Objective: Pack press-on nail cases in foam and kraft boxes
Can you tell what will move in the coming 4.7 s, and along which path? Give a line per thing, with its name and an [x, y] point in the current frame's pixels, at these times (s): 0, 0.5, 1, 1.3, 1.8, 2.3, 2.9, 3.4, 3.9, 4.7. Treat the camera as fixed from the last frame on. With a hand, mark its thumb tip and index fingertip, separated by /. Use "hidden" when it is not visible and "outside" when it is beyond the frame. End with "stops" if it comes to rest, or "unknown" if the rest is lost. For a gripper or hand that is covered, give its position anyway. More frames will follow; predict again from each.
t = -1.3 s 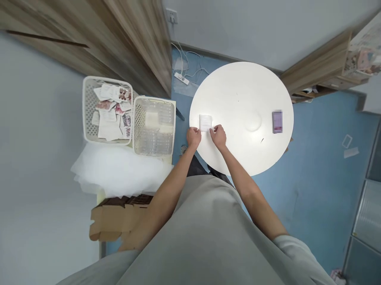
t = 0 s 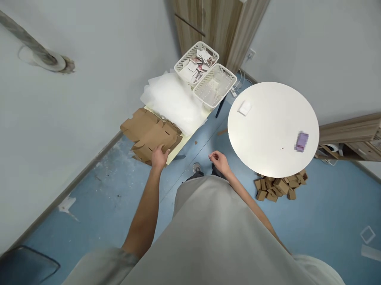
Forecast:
kraft cardboard box: [149, 135] [146, 131] [138, 128] [189, 101] [265, 124] [259, 136] stops
left hand: [168, 149]/[165, 145] [163, 148]/[165, 145] [145, 148]/[144, 135] [195, 140]/[202, 126] [250, 140]/[263, 138] [248, 150]/[252, 150] [241, 145]/[247, 139] [242, 141]/[248, 137] [244, 139]/[248, 136] [250, 139]/[248, 136]
right hand: [210, 155]/[211, 158] [206, 161]/[207, 164] [202, 164]/[202, 167] [224, 145]/[218, 148] [282, 142]/[275, 141] [269, 152]/[270, 151] [265, 136]/[267, 135] [253, 151]/[263, 139] [257, 151]/[263, 139] [257, 150]/[262, 139]

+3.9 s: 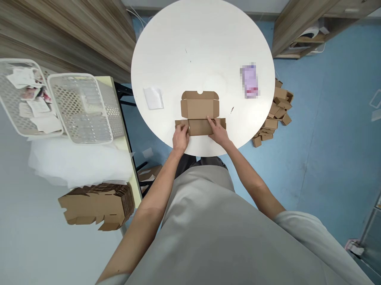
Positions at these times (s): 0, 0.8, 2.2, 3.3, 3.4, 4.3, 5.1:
white foam-wrapped nail case: [154, 98] [154, 98] [154, 98] [154, 98] [153, 98] [185, 134] [201, 125]
left hand: [187, 134]/[189, 126] [192, 130]/[189, 126] [188, 130]/[189, 130] [175, 112]/[171, 111] [164, 104]/[155, 100] [187, 135]/[188, 134] [197, 129]/[198, 128]
right hand: [210, 134]/[207, 117] [209, 133]/[206, 116] [212, 132]/[212, 132] [211, 124]/[215, 130] [213, 123]/[216, 130] [187, 133]/[194, 127] [202, 124]/[204, 125]

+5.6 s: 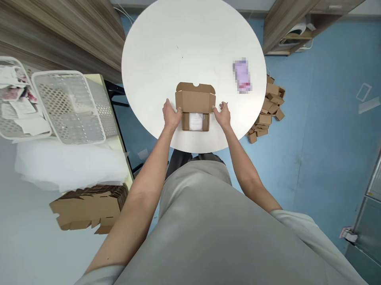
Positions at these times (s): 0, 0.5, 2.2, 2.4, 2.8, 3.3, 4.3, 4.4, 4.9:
kraft cardboard box: [195, 110] [196, 116] [202, 138] [202, 140] [202, 141] [203, 139] [202, 132] [202, 131] [202, 135]
right hand: [212, 104]/[218, 102] [208, 115]/[209, 109] [212, 148]/[214, 137] [214, 145]/[213, 143] [214, 144]/[213, 148] [214, 143]/[215, 148] [216, 137]/[215, 130] [216, 138]/[213, 132] [216, 134]/[217, 140]

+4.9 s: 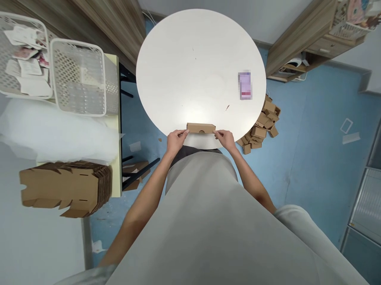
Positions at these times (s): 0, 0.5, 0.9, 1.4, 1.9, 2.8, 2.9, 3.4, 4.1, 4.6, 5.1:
kraft cardboard box: [201, 128] [200, 129] [200, 127] [196, 126] [195, 134] [227, 145] [233, 144] [255, 153] [259, 156] stops
left hand: [188, 131]/[188, 132] [188, 131]/[185, 130] [189, 129]/[188, 125] [189, 132]/[187, 127] [190, 144]/[190, 143] [240, 164]/[236, 158] [249, 162]/[246, 156] [282, 166]/[279, 161] [286, 154]/[284, 150] [263, 155]/[260, 150] [207, 166]/[207, 165]
right hand: [213, 131]/[214, 137] [210, 129]/[214, 134] [212, 129]/[211, 127] [210, 131]/[208, 125] [213, 146]/[214, 144] [260, 167]/[259, 167] [268, 165]/[267, 166] [301, 167]/[296, 168] [302, 157]/[297, 157] [274, 152]/[270, 151] [223, 165]/[219, 160]

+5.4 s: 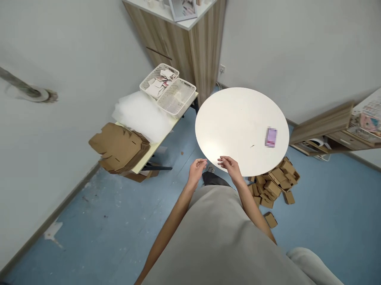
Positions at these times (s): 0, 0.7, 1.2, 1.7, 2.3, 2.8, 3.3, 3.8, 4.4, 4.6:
clear plastic nail case: hidden hidden hidden [181, 96] [186, 99] [190, 107] [197, 109] stops
left hand: [206, 160]/[205, 162] [184, 130]/[184, 133] [178, 102]/[181, 99] [182, 99]/[186, 100] [183, 93]/[185, 98] [193, 100]/[194, 106] [193, 110]/[202, 104] [192, 105]/[201, 108] [193, 109]/[202, 107] [194, 111]/[200, 109]
right hand: [222, 157]/[220, 158] [209, 132]/[208, 135] [192, 115]/[193, 120] [193, 110]/[195, 116] [190, 104]/[196, 108] [191, 116]/[194, 99] [194, 116]/[203, 107] [189, 119]/[200, 103] [192, 117]/[201, 108] [190, 116]/[199, 109]

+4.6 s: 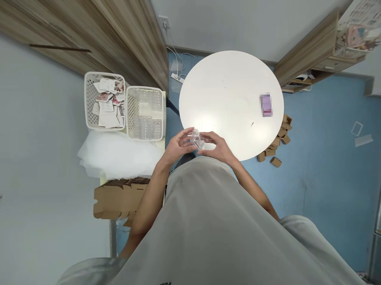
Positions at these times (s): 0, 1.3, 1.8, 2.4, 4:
clear plastic nail case: [196, 140] [191, 141] [195, 134] [196, 129] [189, 133]
left hand: [198, 147]/[196, 129] [186, 150]/[188, 135] [191, 156]/[189, 132] [199, 149]/[197, 129] unknown
right hand: [196, 153]/[197, 134] [201, 136]/[198, 134] [198, 116]/[198, 123] [198, 121]/[197, 129] [187, 136]/[189, 132]

